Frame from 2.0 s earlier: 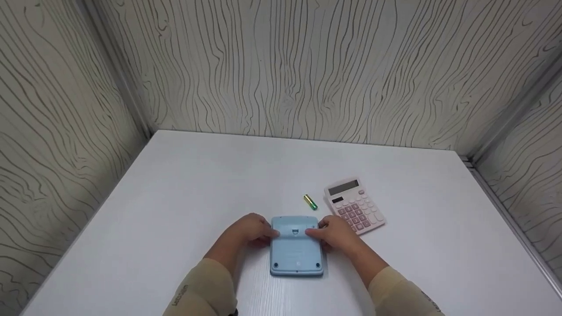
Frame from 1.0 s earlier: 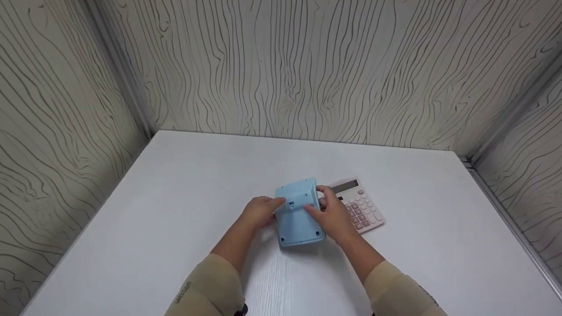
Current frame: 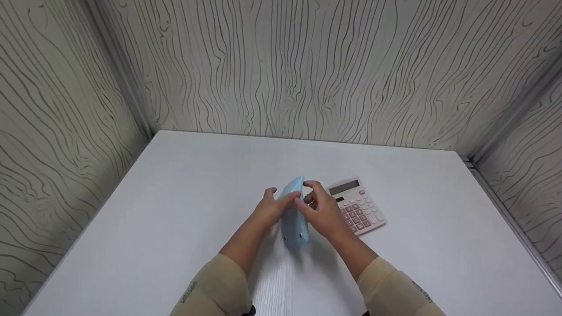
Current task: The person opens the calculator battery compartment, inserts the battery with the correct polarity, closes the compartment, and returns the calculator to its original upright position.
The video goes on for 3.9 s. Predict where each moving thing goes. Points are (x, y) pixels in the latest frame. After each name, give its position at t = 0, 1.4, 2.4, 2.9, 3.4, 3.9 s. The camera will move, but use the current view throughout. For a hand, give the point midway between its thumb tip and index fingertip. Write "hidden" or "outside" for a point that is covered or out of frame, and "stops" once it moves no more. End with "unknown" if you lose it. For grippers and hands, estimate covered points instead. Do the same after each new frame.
blue calculator: (294, 212) (295, 200) (294, 198) (286, 200) (280, 210) (276, 212)
left hand: (294, 197) (288, 186) (277, 188) (270, 191) (263, 203) (259, 207)
right hand: (305, 198) (315, 205) (318, 214) (313, 219) (307, 227) (303, 227)

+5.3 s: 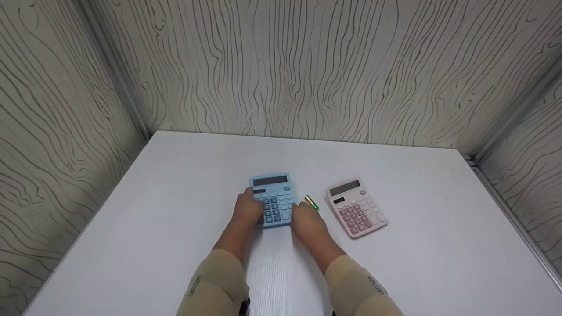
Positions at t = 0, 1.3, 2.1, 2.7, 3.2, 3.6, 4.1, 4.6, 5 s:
pink calculator: (357, 207) (354, 207) (355, 208) (354, 211) (353, 212) (350, 207) (340, 200) (330, 200) (328, 204)
left hand: (261, 202) (309, 198) (342, 218) (340, 223) (338, 225) (334, 219) (324, 211) (313, 211) (311, 215)
right hand: (300, 219) (365, 198) (384, 212) (383, 219) (384, 222) (381, 217) (370, 210) (358, 209) (353, 211)

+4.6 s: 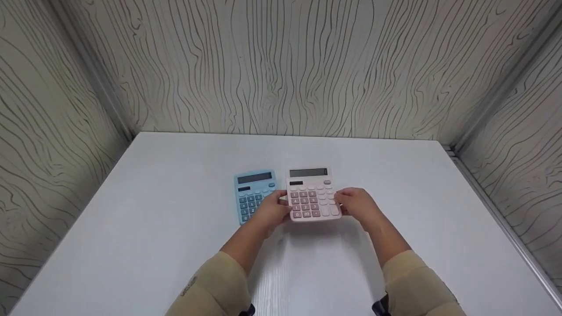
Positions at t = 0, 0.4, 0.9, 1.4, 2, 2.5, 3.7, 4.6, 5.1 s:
pink calculator: (313, 194) (310, 198) (309, 196) (306, 194) (309, 194) (310, 191) (299, 196) (307, 206) (309, 217)
pink battery cover: hidden hidden hidden hidden hidden hidden hidden (302, 189) (308, 200)
left hand: (297, 206) (295, 210) (298, 209) (299, 209) (304, 206) (303, 192) (296, 188) (298, 198) (296, 205)
right hand: (341, 202) (336, 204) (320, 204) (315, 208) (318, 208) (320, 203) (308, 206) (322, 195) (328, 209)

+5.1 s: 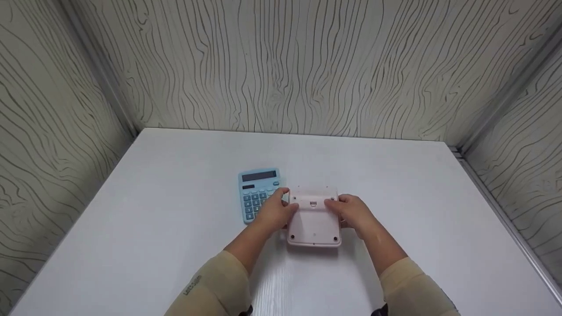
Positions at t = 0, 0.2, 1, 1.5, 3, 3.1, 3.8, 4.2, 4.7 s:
pink calculator: (313, 217) (314, 224) (316, 239) stops
pink battery cover: (313, 199) (314, 206) (315, 221) (314, 222) (309, 221) (309, 221) (308, 214) (307, 212) (315, 210)
left hand: (301, 204) (301, 210) (303, 230) (303, 233) stops
right hand: (333, 209) (333, 218) (336, 232) (335, 233) (320, 230) (320, 230) (321, 229) (319, 229) (328, 219)

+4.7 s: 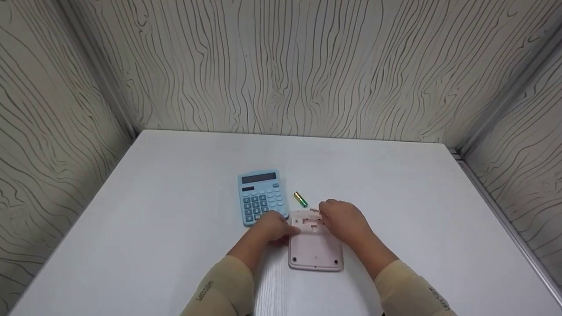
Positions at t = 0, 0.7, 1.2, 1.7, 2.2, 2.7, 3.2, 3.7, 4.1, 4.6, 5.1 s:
pink battery cover: (315, 212) (341, 211) (340, 213) (339, 216) (343, 217) (347, 219) stops
right hand: (328, 221) (352, 220) (352, 223) (350, 225) (343, 215) (319, 203) (304, 204) (306, 206) (308, 203) (314, 200) (313, 205)

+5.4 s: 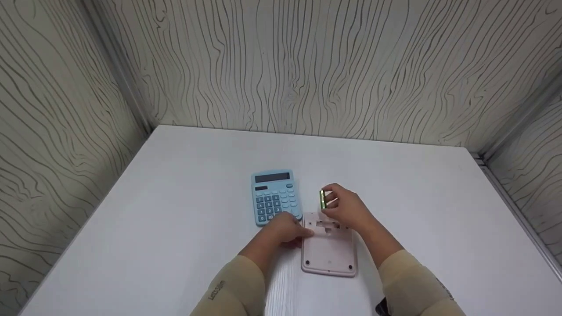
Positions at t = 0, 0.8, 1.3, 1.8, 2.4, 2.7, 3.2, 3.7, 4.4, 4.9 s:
green and gold battery: (322, 199) (327, 199) (329, 200) (328, 208) (323, 213) (322, 215) (319, 223) stops
right hand: (328, 208) (332, 208) (333, 207) (331, 215) (328, 221) (327, 224) (324, 231) stops

